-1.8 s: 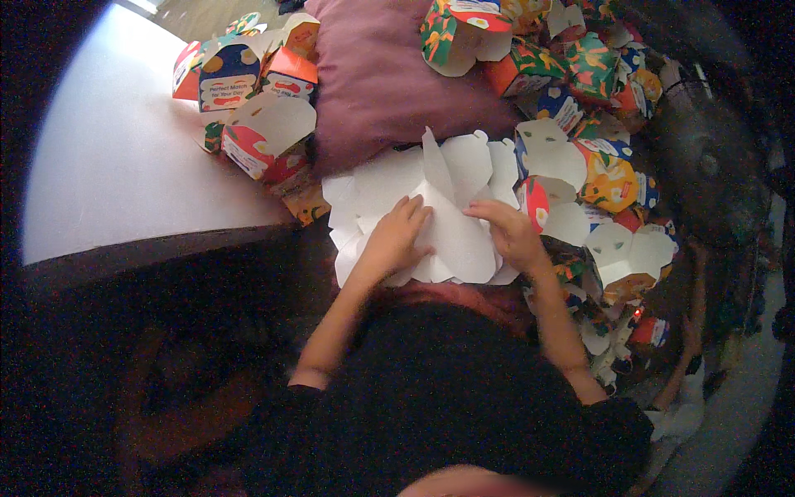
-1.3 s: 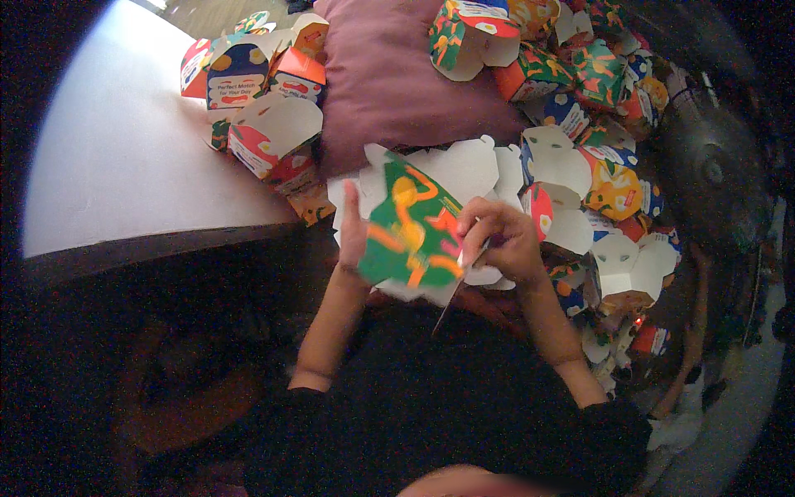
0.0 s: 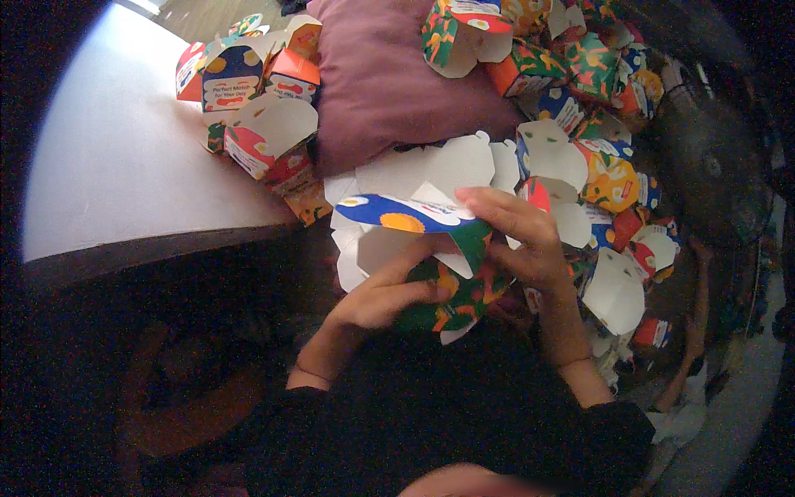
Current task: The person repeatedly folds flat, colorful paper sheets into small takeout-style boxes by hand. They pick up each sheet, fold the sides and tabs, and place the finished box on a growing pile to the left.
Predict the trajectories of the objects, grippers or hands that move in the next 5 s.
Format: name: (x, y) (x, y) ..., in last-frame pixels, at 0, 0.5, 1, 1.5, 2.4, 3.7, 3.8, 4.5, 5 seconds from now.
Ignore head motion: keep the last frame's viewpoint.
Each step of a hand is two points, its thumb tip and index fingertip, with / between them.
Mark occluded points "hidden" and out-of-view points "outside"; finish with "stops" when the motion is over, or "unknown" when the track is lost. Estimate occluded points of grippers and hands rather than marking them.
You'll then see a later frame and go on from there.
colorful paper takeout box: (435, 255) (451, 268) (456, 266) (479, 235) (438, 205) (462, 251) (465, 263) (458, 268) (454, 253)
left hand: (447, 295)/(455, 239) (448, 278)/(452, 252) (457, 263)/(466, 237) (489, 277)/(487, 197) (445, 257)/(440, 220) (458, 297)/(472, 266) (457, 293)/(469, 269) (455, 271)/(455, 229) (452, 268)/(453, 217)
right hand: (477, 243)/(470, 199) (500, 223)/(491, 205) (505, 243)/(493, 227) (539, 212)/(539, 153) (488, 247)/(490, 236) (484, 264)/(479, 192) (482, 264)/(472, 206) (511, 238)/(497, 219) (496, 245)/(485, 219)

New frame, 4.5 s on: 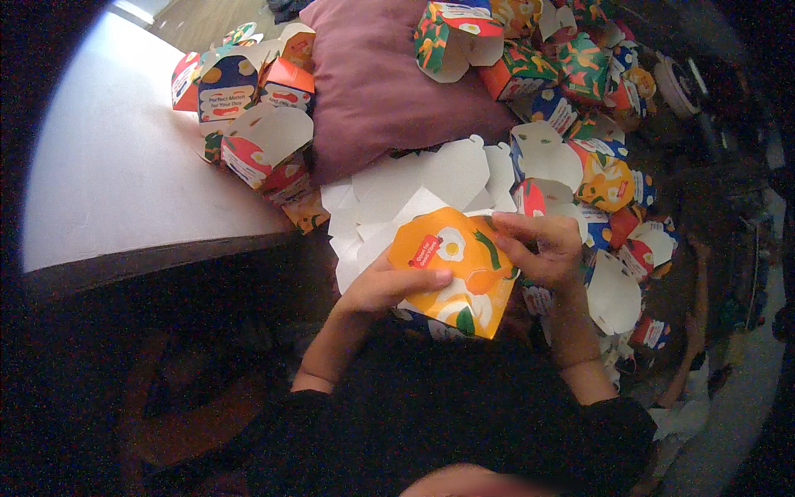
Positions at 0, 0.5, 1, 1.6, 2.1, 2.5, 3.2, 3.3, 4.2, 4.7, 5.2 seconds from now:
colorful paper takeout box: (455, 271) (450, 256) (371, 163) (313, 36) stops
colorful paper takeout box: hidden hidden (426, 248) (426, 248) (429, 215) (420, 217) (432, 238) (440, 249) (460, 279) (459, 273) (460, 291)
left hand: (451, 273)/(451, 233) (448, 271)/(448, 221) (354, 240)/(329, 204) (425, 244)/(428, 211) (428, 247)/(429, 211) (375, 216)/(423, 208) (410, 239)/(417, 204) (418, 250)/(420, 208) (443, 261)/(451, 241) (450, 274)/(453, 236) (449, 260)/(459, 247)
right hand: (506, 240)/(491, 222) (491, 247)/(479, 222) (492, 230)/(490, 182) (470, 223)/(493, 199) (472, 218)/(463, 207) (465, 261)/(469, 243) (462, 270)/(470, 221) (464, 274)/(468, 214) (498, 256)/(483, 233) (496, 254)/(481, 231) (500, 260)/(493, 251)

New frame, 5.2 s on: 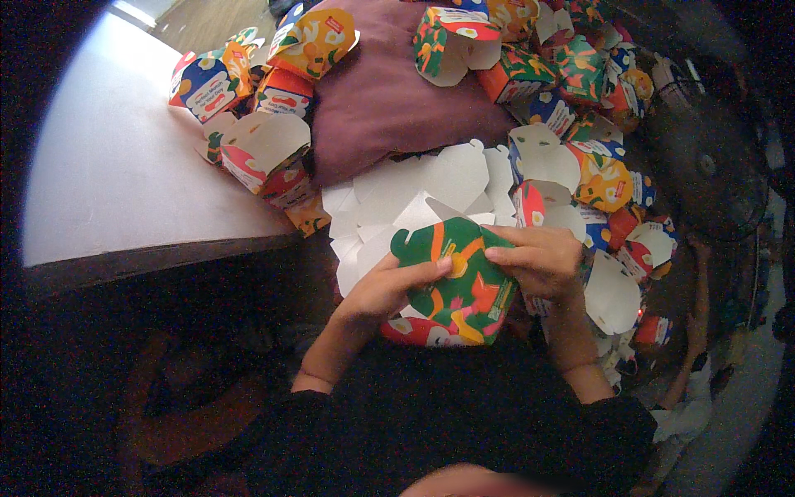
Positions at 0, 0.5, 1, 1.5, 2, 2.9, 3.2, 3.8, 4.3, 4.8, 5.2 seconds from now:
colorful paper takeout box: (452, 280) (448, 268) (431, 237) (418, 225) (428, 229) (451, 283) (453, 284) (452, 280) (439, 264) (212, 99) (252, 125)
left hand: (447, 260)/(458, 248) (446, 266)/(447, 225) (401, 229)/(442, 217) (421, 271)/(433, 221) (419, 233)/(432, 220) (449, 281)/(458, 249) (424, 296)/(460, 242) (448, 282)/(451, 244) (434, 279)/(429, 229) (370, 212)/(328, 196) (427, 246)/(422, 208)
right hand: (499, 260)/(491, 251) (487, 252)/(481, 219) (483, 270)/(483, 211) (465, 274)/(476, 261) (471, 263)/(484, 254) (472, 256)/(459, 222) (486, 234)/(479, 219) (496, 262)/(483, 244) (476, 249)/(469, 214) (466, 231)/(493, 200) (478, 229)/(465, 212)

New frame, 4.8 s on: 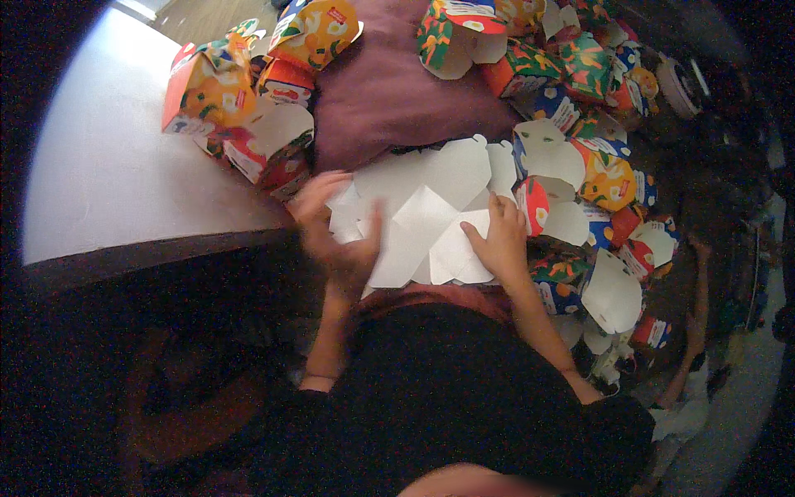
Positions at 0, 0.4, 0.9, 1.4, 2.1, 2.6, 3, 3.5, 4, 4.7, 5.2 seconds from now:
colorful paper takeout box: (211, 89) (252, 116) stops
colorful paper takeout box: (425, 216) (439, 217) (410, 236) (418, 237) (467, 271) (460, 270) (459, 251) (453, 273) (419, 236) (434, 205) (454, 245)
left hand: (372, 206)/(329, 190) (429, 241)/(425, 203) (361, 210)/(421, 201) (424, 251)/(427, 221) (448, 282)/(472, 234) (462, 277)/(468, 250) (467, 276)/(472, 244) (379, 228)/(462, 228) (336, 223)/(418, 194) (435, 254)/(444, 238) (453, 290)/(461, 265)
right hand: (469, 227)/(496, 195) (481, 225)/(469, 208) (461, 266)/(462, 243) (471, 272)/(482, 247) (503, 226)/(497, 209) (506, 245)/(494, 229) (501, 235)/(502, 196) (507, 264)/(492, 222) (465, 303)/(465, 287) (481, 252)/(502, 239) (475, 284)/(486, 197)

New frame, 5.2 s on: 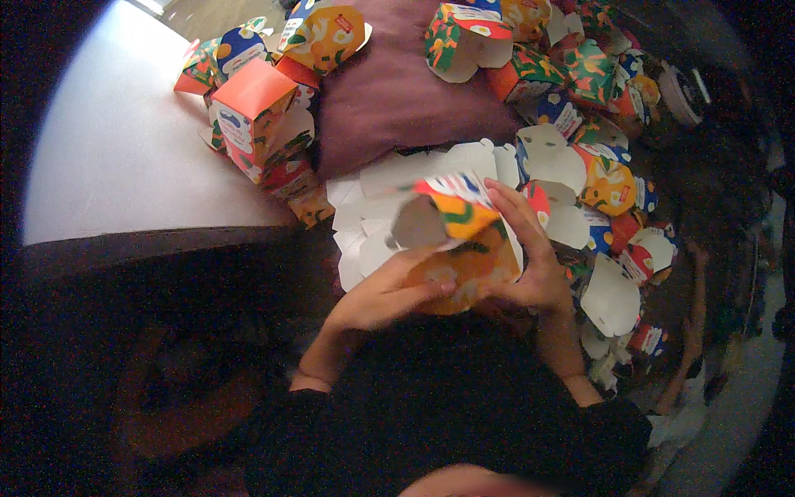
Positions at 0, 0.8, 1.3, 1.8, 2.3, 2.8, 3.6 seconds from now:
colorful paper takeout box: (460, 242) (464, 279) (463, 295) (462, 296) (164, 51) (204, 105) (204, 105)
colorful paper takeout box: hidden (434, 213) (434, 213) (434, 213) (434, 213) (447, 219) (438, 196)
left hand: (457, 288)/(463, 264) (463, 292)/(466, 254) (462, 325)/(470, 263) (440, 343)/(458, 282) (330, 196)/(290, 173) (432, 247)/(430, 212) (442, 245)/(454, 233)
right hand: (478, 283)/(491, 198) (504, 263)/(489, 243) (497, 262)/(478, 239) (503, 313)/(487, 248) (487, 223)/(502, 200) (484, 229)/(474, 214) (475, 246)/(486, 241)

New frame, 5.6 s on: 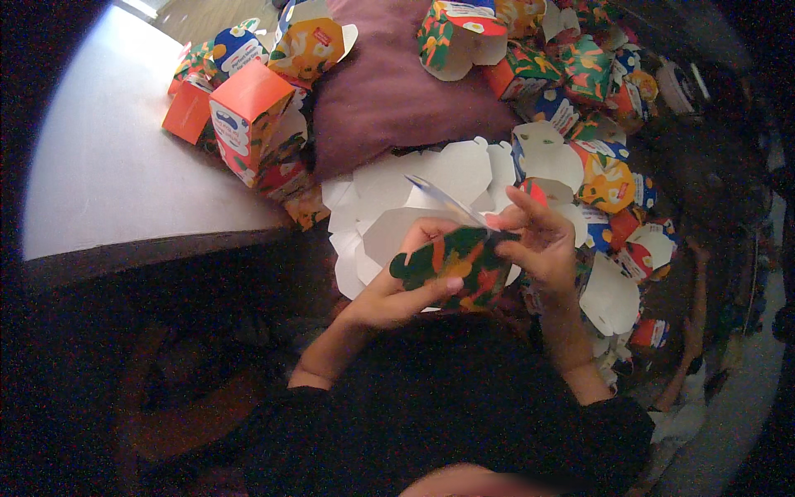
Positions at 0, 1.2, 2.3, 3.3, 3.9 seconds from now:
colorful paper takeout box: (455, 255) (419, 225) (459, 234) (437, 187) (431, 179)
left hand: (456, 285)/(457, 225) (411, 246)/(419, 225) (444, 273)/(454, 240) (428, 188)/(433, 174) (433, 212)/(444, 166)
right hand: (499, 245)/(503, 184) (470, 260)/(478, 255) (474, 247)/(473, 182) (484, 181)/(468, 160) (466, 185)/(456, 151)

